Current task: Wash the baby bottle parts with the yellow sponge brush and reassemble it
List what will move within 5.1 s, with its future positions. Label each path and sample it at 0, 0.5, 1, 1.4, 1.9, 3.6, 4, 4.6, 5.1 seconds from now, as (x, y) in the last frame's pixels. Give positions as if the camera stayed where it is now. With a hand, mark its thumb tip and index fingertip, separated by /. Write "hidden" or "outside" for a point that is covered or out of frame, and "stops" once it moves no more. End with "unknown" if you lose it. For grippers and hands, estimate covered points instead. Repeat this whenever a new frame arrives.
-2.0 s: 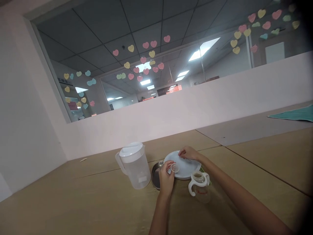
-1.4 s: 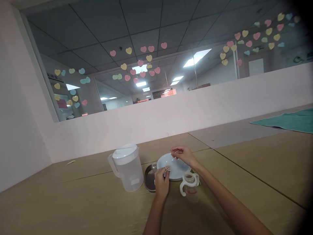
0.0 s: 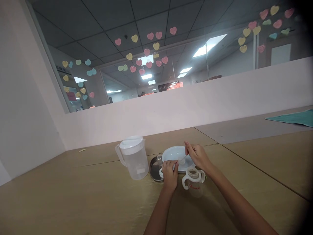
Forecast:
clear weighted bottle straw: (175, 164) (174, 166) (173, 165) (173, 164) (172, 164) (168, 159) (172, 155) (178, 149) (188, 167)
thin wire straw brush: (183, 159) hidden hidden hidden hidden (204, 150) (191, 157) stops
left hand: (178, 163)/(179, 162) (178, 163)/(180, 165) (176, 162)/(180, 161) (175, 161)/(179, 163) (177, 161)/(179, 160) (169, 161)/(171, 161) unknown
right hand: (185, 142)/(188, 156) (171, 149)/(175, 159) (169, 154)/(173, 159) (171, 152)/(174, 162) (173, 156)/(174, 160) (204, 141)/(203, 150) (197, 152)/(196, 157) stops

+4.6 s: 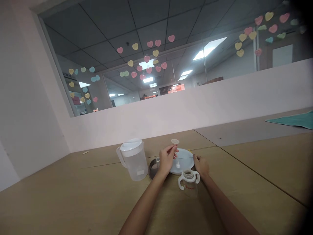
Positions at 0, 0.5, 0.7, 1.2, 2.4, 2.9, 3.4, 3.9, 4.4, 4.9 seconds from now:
clear weighted bottle straw: (176, 151) (185, 169) (191, 177) (190, 176) hidden hidden hidden hidden hidden hidden
thin wire straw brush: (186, 158) (184, 157) (182, 157) (174, 161) stops
clear baby bottle with white handles: (190, 183) (190, 183) (190, 183) (190, 183) (186, 184) (184, 185) (183, 187) (185, 185) stops
white bottle collar with nipple: (161, 174) (161, 174) (161, 174) hidden (186, 170) (183, 172) (184, 174) (189, 167) (183, 168) (182, 168)
left hand: (176, 146)/(179, 147) (186, 166)/(189, 166) (187, 173)/(189, 167) (159, 168)/(162, 167) (178, 173)/(180, 168) (175, 170)/(178, 168) (177, 173)/(180, 171) (180, 174)/(181, 165) (175, 168)/(174, 159) (181, 172)/(180, 162)
right hand: (194, 155)/(193, 159) (195, 154)/(192, 159) (195, 154)/(192, 160) (193, 152)/(194, 161) (187, 177)/(189, 164) (181, 176)/(183, 165) (181, 177)/(182, 167) (186, 171)/(189, 161) (182, 171)/(181, 165) (184, 172)/(182, 163)

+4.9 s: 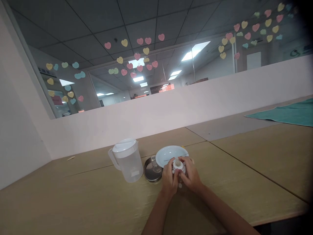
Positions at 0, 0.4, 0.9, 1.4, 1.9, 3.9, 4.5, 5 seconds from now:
left hand: (177, 169)/(175, 159) (183, 177)/(176, 159) (181, 177)/(176, 158) stops

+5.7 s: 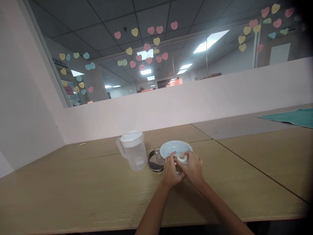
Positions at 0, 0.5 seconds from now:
left hand: (182, 170)/(174, 152) (159, 155)/(158, 149)
right hand: (177, 157)/(185, 156) (193, 156)/(196, 154)

